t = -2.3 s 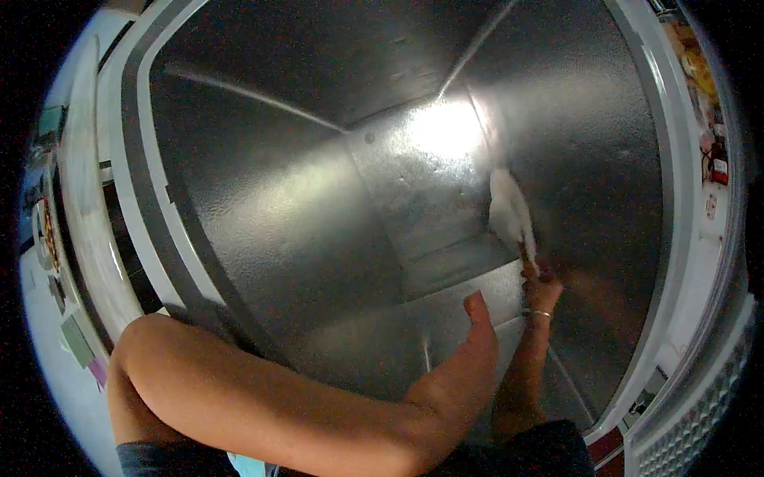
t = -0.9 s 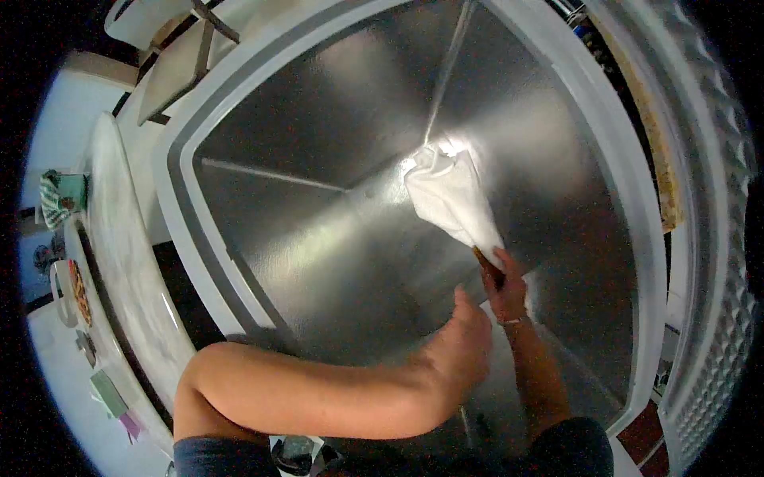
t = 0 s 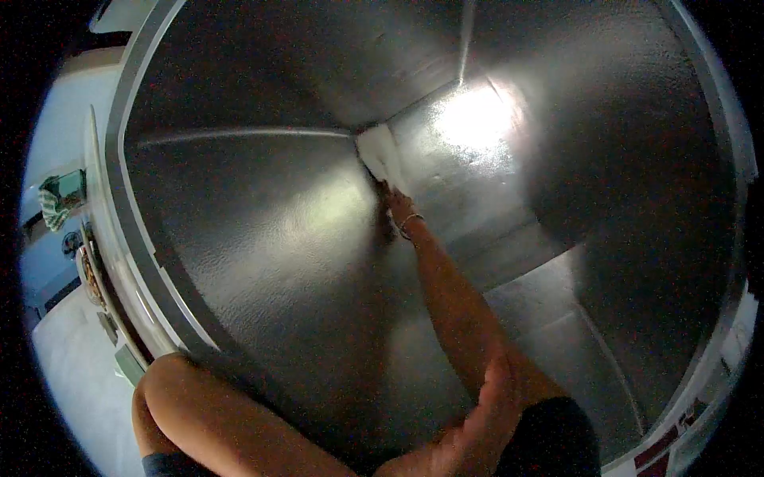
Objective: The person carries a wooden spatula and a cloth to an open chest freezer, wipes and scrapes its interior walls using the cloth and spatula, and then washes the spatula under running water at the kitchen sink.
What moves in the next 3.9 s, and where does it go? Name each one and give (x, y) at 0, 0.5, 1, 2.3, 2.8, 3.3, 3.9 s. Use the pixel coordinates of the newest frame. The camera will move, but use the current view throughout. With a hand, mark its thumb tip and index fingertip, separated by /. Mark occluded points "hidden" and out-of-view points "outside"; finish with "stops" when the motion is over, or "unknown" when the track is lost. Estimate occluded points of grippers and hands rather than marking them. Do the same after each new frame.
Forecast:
white cloth: (378, 153) (445, 243) (417, 216) (356, 132) (426, 95) (440, 110) (475, 111)
wooden spatula: (387, 190) (402, 215) (419, 246) hidden (414, 106) hidden hidden
left hand: (466, 388)/(493, 346) (475, 391)/(506, 347) (485, 425)/(515, 386) (373, 368)/(398, 332) (374, 379)/(409, 338) unknown
right hand: (386, 198)/(390, 192) (416, 244)/(420, 241) (422, 247)/(421, 249) (376, 120)/(371, 122) (416, 106)/(412, 117) (437, 149)/(444, 131) (486, 151)/(488, 135)

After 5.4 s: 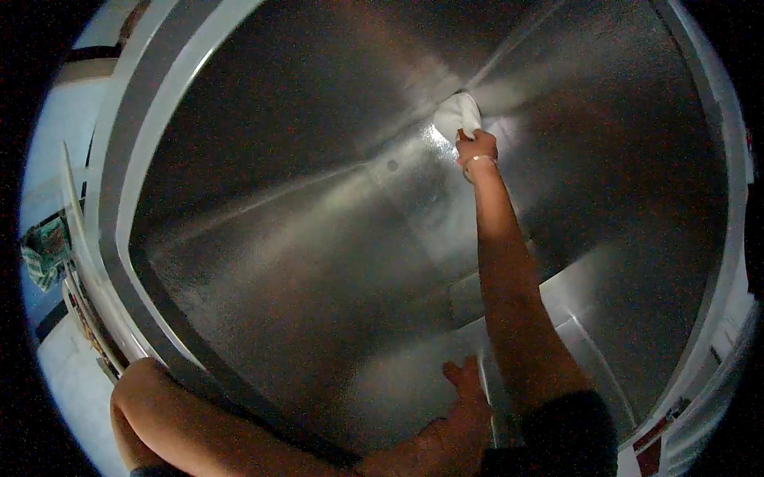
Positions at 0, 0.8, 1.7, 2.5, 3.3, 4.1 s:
white cloth: (457, 117) (598, 64) (429, 135) (434, 134) (387, 195) (446, 173)
wooden spatula: hidden (623, 234) hidden hidden (415, 254) (471, 211)
right hand: (463, 143)/(478, 132) (607, 271)/(632, 230) (392, 181)/(404, 170) (410, 179)/(416, 169) (418, 268)/(416, 246) (475, 213)/(476, 214)

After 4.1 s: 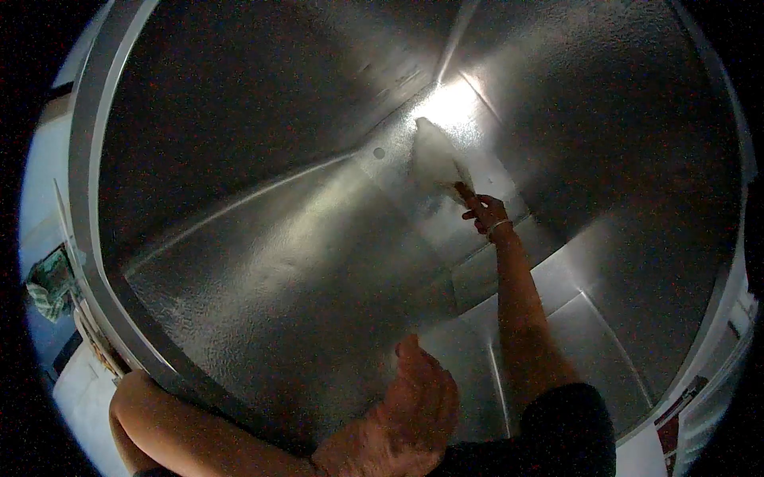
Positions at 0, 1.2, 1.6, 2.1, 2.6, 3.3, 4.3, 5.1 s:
white cloth: (434, 157) (473, 153) (438, 142) (435, 150) (471, 142) (445, 116) (445, 132) (497, 204)
wooden spatula: (464, 193) (489, 196) (462, 190) (457, 201) (505, 193) (450, 146) (474, 155) (494, 229)
right hand: (468, 195)/(471, 196) (489, 205)/(495, 197) (467, 198)/(471, 188) (460, 212)/(464, 199) (513, 211)/(513, 199) (455, 160)/(458, 153) (471, 159)/(477, 158) (487, 243)/(495, 232)

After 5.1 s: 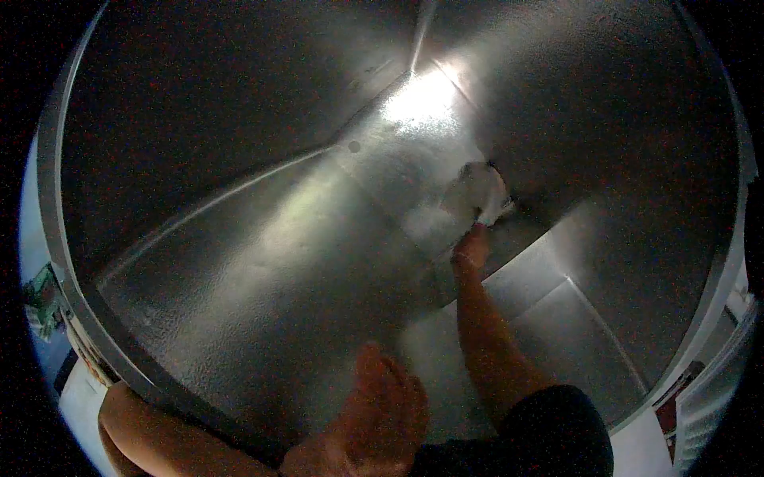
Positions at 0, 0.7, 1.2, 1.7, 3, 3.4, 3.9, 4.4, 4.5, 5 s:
white cloth: (477, 193) (498, 205) (469, 236) (449, 259) (466, 255) hidden hidden hidden hidden (339, 233)
wooden spatula: (475, 218) hidden hidden hidden (461, 277) hidden hidden hidden hidden (427, 300)
left hand: (393, 408)/(397, 377) (374, 376)/(375, 340) (457, 400)/(477, 370) (469, 419)/(482, 385) (439, 301)/(438, 280) (452, 246)/(441, 220) (356, 198)/(365, 165) (281, 172)/(316, 131) (284, 178)/(320, 135) (210, 154)/(231, 112)
right hand: (469, 233)/(477, 222) (503, 236)/(509, 230) (469, 275)/(478, 270) (452, 287)/(453, 282) (465, 287)/(468, 288) (424, 256)/(421, 251) (386, 186)/(391, 178) (364, 178)/(359, 169) (378, 187)/(372, 177) (441, 329)/(433, 308)

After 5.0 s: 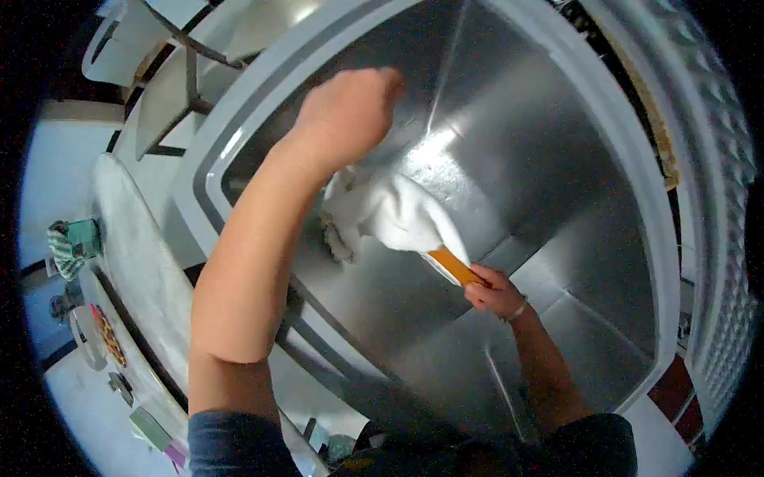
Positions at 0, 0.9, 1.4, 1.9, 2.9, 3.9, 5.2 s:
white cloth: (388, 212) (509, 337) (501, 310) (540, 307) (531, 210) (511, 225) (482, 214)
wooden spatula: (454, 266) (542, 384) (525, 352) (534, 365) (555, 232) (542, 241) hidden
left hand: (379, 97)/(385, 87) (528, 300)/(489, 290) (527, 317)/(489, 279) (564, 337)/(541, 300) (518, 394)/(521, 380) (491, 361)/(497, 341) (504, 377)/(512, 349)
right hand: (466, 288)/(458, 275) (543, 409)/(534, 398) (524, 384)/(528, 351) (543, 395)/(518, 376) (559, 250)/(566, 248) (538, 256)/(540, 242) (499, 225)/(504, 229)

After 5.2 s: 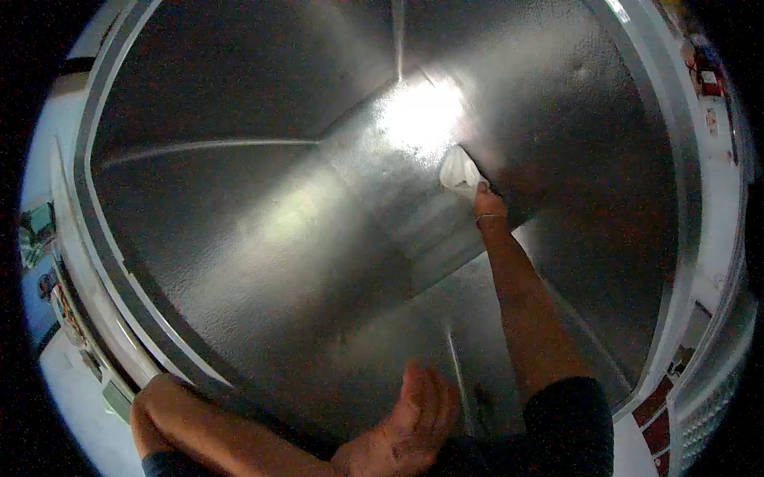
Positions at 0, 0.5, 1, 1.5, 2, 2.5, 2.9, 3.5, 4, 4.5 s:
white cloth: (461, 172) (467, 181) (470, 193) (458, 186) (478, 193) (475, 203) (409, 235) (330, 177) (321, 196) (390, 165)
wooden spatula: hidden hidden (476, 205) hidden hidden hidden hidden (355, 241) (335, 242) (430, 183)
left hand: (417, 419)/(436, 384) (428, 422)/(457, 387) (445, 425)/(467, 388) (435, 430)/(452, 401) (434, 430)/(447, 400) (428, 437)/(457, 403) (429, 435)/(454, 402) (439, 437)/(458, 405) (424, 442)/(440, 408) (422, 453)/(447, 417)
right hand: (479, 187)/(486, 192) (483, 216)/(490, 208) (474, 216)/(478, 206) (470, 231)/(469, 211) (480, 225)/(486, 221) (464, 211)/(469, 202) (417, 280)/(419, 273) (359, 258)/(355, 237) (371, 281)/(364, 257) (433, 218)/(439, 202)

